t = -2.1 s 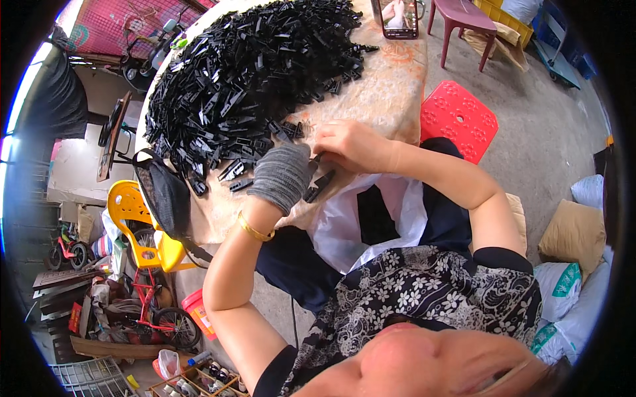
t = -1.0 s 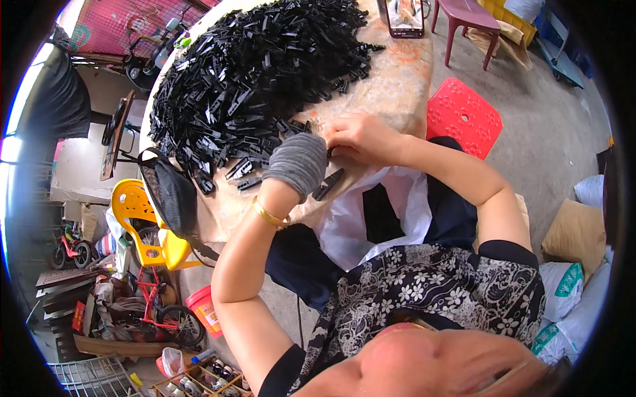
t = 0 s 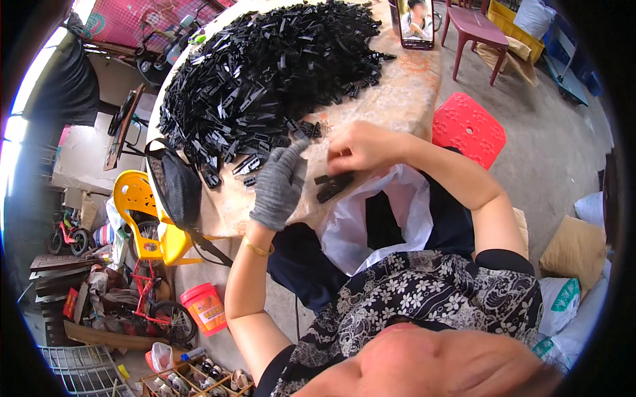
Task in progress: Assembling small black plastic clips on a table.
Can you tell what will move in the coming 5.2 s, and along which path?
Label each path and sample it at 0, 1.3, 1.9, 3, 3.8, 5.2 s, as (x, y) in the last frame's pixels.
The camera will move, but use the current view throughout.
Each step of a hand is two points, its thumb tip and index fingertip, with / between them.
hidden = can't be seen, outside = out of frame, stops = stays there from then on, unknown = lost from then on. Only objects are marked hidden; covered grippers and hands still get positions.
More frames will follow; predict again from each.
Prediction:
black plastic clip: hidden (307, 147) (317, 157) (318, 144) (324, 149) (334, 140)
left hand: (304, 166)/(305, 146) (309, 151)/(299, 139) (318, 166)/(310, 156) (313, 153)/(311, 144) (320, 156)/(312, 153) (335, 153)/(328, 133)
right hand: (334, 166)/(334, 159) (342, 142)/(334, 137) (344, 151)/(334, 145) (343, 139)/(331, 131) (341, 149)/(335, 144) (341, 149)/(338, 141)

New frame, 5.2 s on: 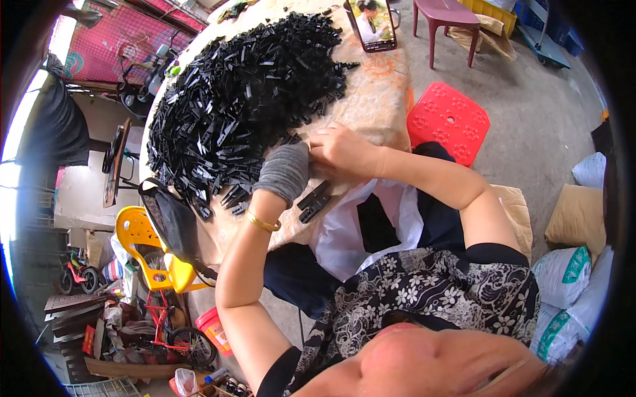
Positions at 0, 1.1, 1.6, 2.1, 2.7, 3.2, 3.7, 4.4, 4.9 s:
black plastic clip: (309, 159) (302, 192) (311, 193) stops
black plastic clip: hidden hidden hidden hidden (256, 201) (288, 181) (290, 171) (290, 174) (299, 172)
left hand: (314, 171)/(303, 152) (263, 205)/(244, 186) (266, 191)/(258, 179) (258, 200)/(253, 188) (257, 208)/(249, 197) (284, 189)/(278, 178) (284, 170)/(284, 166) (288, 183)/(283, 176) (298, 174)/(288, 172)
right hand: (317, 167)/(313, 160) (316, 180)/(315, 171) (301, 167)/(298, 160) (308, 177)/(302, 172) (307, 179)/(300, 174) (309, 174)/(303, 168) (309, 174)/(300, 168) (307, 168)/(304, 162) (308, 171)/(304, 165)

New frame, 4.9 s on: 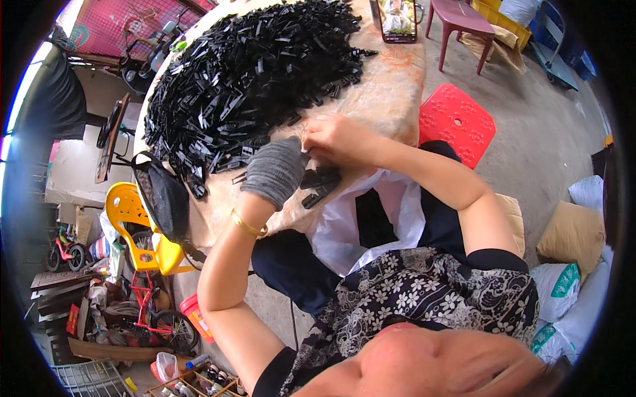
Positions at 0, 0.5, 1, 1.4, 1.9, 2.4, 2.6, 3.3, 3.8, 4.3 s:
black plastic clip: (318, 196) (318, 196) (318, 196) (318, 196) (343, 213) hidden hidden hidden hidden hidden
black plastic clip: (304, 156) (304, 152) (299, 157) (299, 158) (313, 176) stops
black plastic clip: hidden hidden hidden hidden hidden hidden (268, 172) (285, 145) (304, 143) (298, 153)
left hand: (304, 158)/(293, 155) (305, 160)/(296, 149) (303, 163)/(295, 138) (298, 169)/(285, 133) (259, 173)/(253, 159) (267, 178)/(261, 167) (270, 173)/(270, 163) (269, 146)/(263, 126) (298, 153)/(293, 142) (297, 163)/(291, 143)
right hand: (314, 156)/(311, 149) (312, 155)/(311, 147) (312, 157)/(308, 148) (315, 160)/(310, 151) (301, 126)/(300, 123) (305, 143)/(302, 136) (308, 151)/(304, 146) (313, 152)/(301, 141) (313, 148)/(304, 139) (314, 153)/(309, 147)

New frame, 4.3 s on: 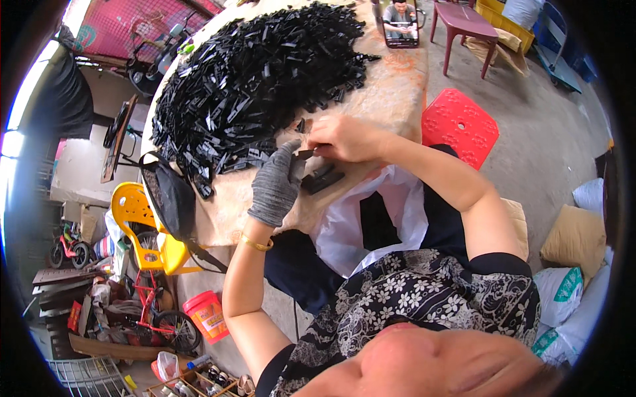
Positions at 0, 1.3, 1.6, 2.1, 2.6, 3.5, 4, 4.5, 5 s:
black plastic clip: (305, 154) (307, 157) (309, 157) (317, 151) (320, 150) (310, 181) (320, 175) stops
left hand: (304, 163)/(299, 144) (301, 167)/(300, 158) (304, 165)/(302, 157) (313, 157)/(303, 153) (316, 152)/(306, 149) (262, 180)/(257, 165) (276, 159)/(268, 148) (258, 154)/(256, 142) (289, 186)/(284, 171)
right hand: (321, 154)/(316, 148) (325, 153)/(320, 147) (325, 154)/(320, 148) (325, 153)/(322, 145) (326, 157)/(324, 147) (329, 172)/(324, 166) (300, 143)/(298, 133) (304, 156)/(302, 149) (316, 160)/(308, 157)

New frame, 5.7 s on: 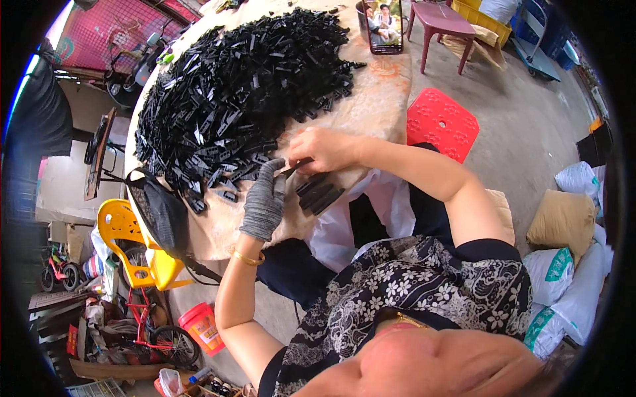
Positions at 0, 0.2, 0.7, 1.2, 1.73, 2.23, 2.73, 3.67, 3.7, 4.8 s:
black plastic clip: (288, 171) (290, 168) (280, 174) (290, 173) (290, 172) (296, 166) (302, 164) (306, 180) stops
left hand: (283, 177)/(279, 163) (291, 180)/(292, 164) (277, 181)/(275, 170) (285, 181)/(282, 171) (285, 180)/(283, 169) (293, 171)/(285, 166) (296, 169)/(285, 166) (257, 187)/(250, 171) (257, 185)/(252, 170) (260, 194)/(253, 184)
right hand: (303, 175)/(297, 168) (303, 175)/(298, 167) (306, 166)/(297, 158) (310, 164)/(301, 162) (308, 166)/(299, 163) (307, 168)/(303, 160) (309, 167)/(306, 160) (295, 171)/(292, 162) (287, 165)/(284, 155) (306, 148)/(302, 140)

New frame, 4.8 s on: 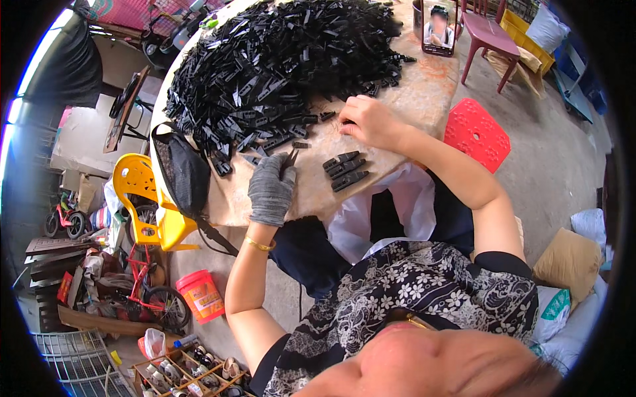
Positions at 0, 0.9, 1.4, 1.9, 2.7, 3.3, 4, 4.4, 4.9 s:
black plastic clip: (289, 161) (312, 147) (322, 143) (321, 146) (332, 143) (331, 137) (328, 140) (345, 146) (335, 159)
left hand: (290, 167)/(285, 156) (319, 153)/(307, 134) (321, 151)/(313, 141) (319, 151)/(313, 143) (330, 146)/(322, 139) (331, 144)/(323, 136) (329, 147)/(329, 121) (339, 156)/(347, 123) (283, 150)/(277, 142)
right hand: (345, 130)/(342, 121) (337, 146)/(327, 138) (346, 140)/(341, 130) (345, 139)/(343, 133) (343, 143)/(342, 136) (338, 141)/(340, 134) (343, 141)/(333, 134) (348, 152)/(337, 147) (348, 153)/(346, 145)

